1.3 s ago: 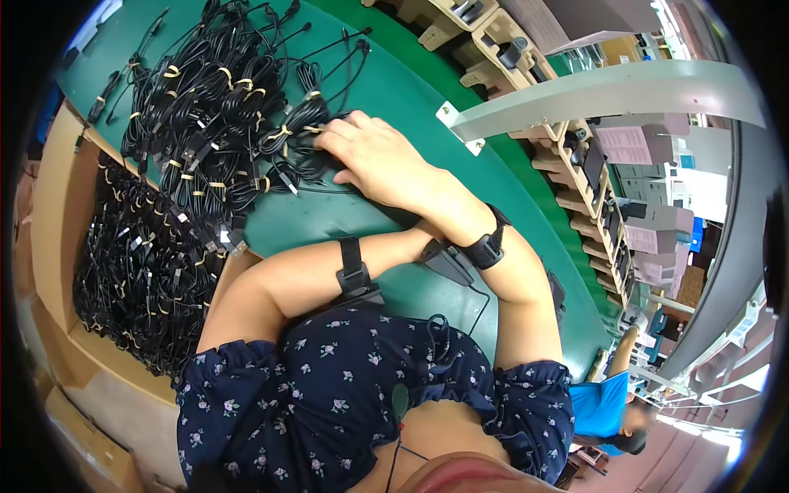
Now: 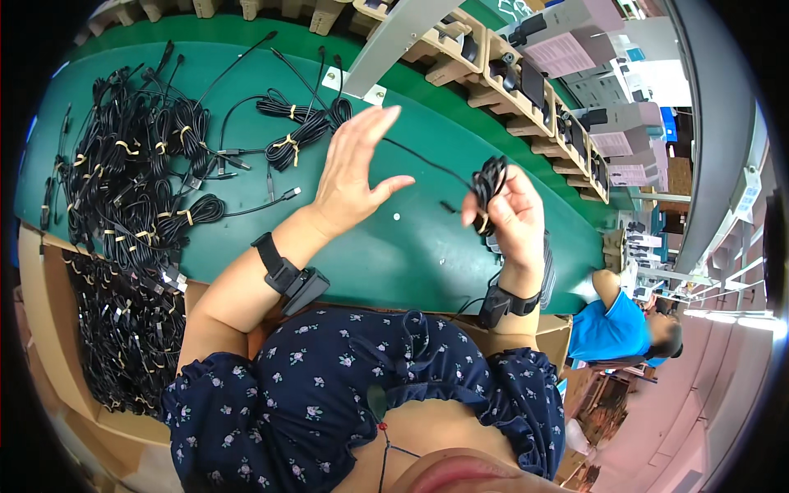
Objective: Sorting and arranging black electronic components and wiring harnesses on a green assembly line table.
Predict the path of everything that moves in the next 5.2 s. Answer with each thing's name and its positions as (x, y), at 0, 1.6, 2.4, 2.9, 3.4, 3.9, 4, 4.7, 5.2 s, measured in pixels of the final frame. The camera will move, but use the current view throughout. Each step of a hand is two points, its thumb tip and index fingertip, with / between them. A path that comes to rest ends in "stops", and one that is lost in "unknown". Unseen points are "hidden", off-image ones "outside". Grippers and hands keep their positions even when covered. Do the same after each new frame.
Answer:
coiled black USB cable: (488, 191) (401, 207) (544, 83) (538, 95) hidden hidden hidden hidden hidden
flat dark rectangular pad: hidden (520, 231) (520, 231) (520, 231) (520, 231) (520, 231) (520, 231) (517, 229) (555, 127)
left hand: (406, 166)/(395, 129) (412, 184)/(413, 186) (395, 177)/(401, 171) (391, 186)/(399, 176) (392, 187)/(397, 169) (389, 186)/(395, 170) (390, 180)/(397, 167) (389, 172)/(398, 168) (355, 168)/(379, 155)
right hand: (498, 197)/(488, 172) (401, 221)/(404, 169) (541, 73)/(552, 80) (538, 82)/(546, 95) (535, 75)/(544, 86) (532, 85)/(538, 85) (534, 90)/(540, 86) (514, 261)/(517, 208) (580, 124)/(580, 112)

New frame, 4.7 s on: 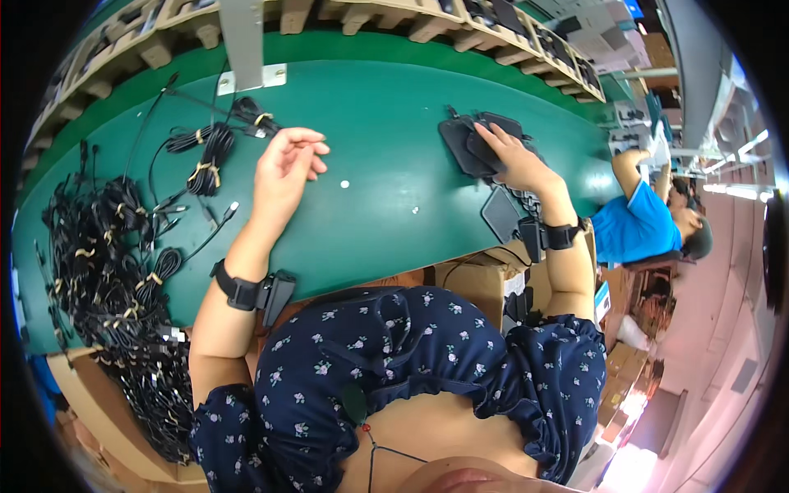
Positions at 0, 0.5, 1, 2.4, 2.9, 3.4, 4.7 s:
coiled black USB cable: (256, 118) (256, 118) (256, 118) (294, 138) (350, 100) (321, 168) outside
flat dark rectangular pad: (486, 147) (477, 22) outside outside outside outside hidden
left hand: (313, 146)/(321, 138) (283, 158)/(299, 133) (291, 160)/(302, 140) (279, 141)/(278, 113) (307, 139)/(298, 120) (327, 150)/(345, 154) (319, 148)/(334, 158)
right hand: (500, 180)/(481, 123) (510, 10)/outside outside (312, 154)/(295, 116) (364, 122)/(361, 76) (326, 155)/(307, 120) outside

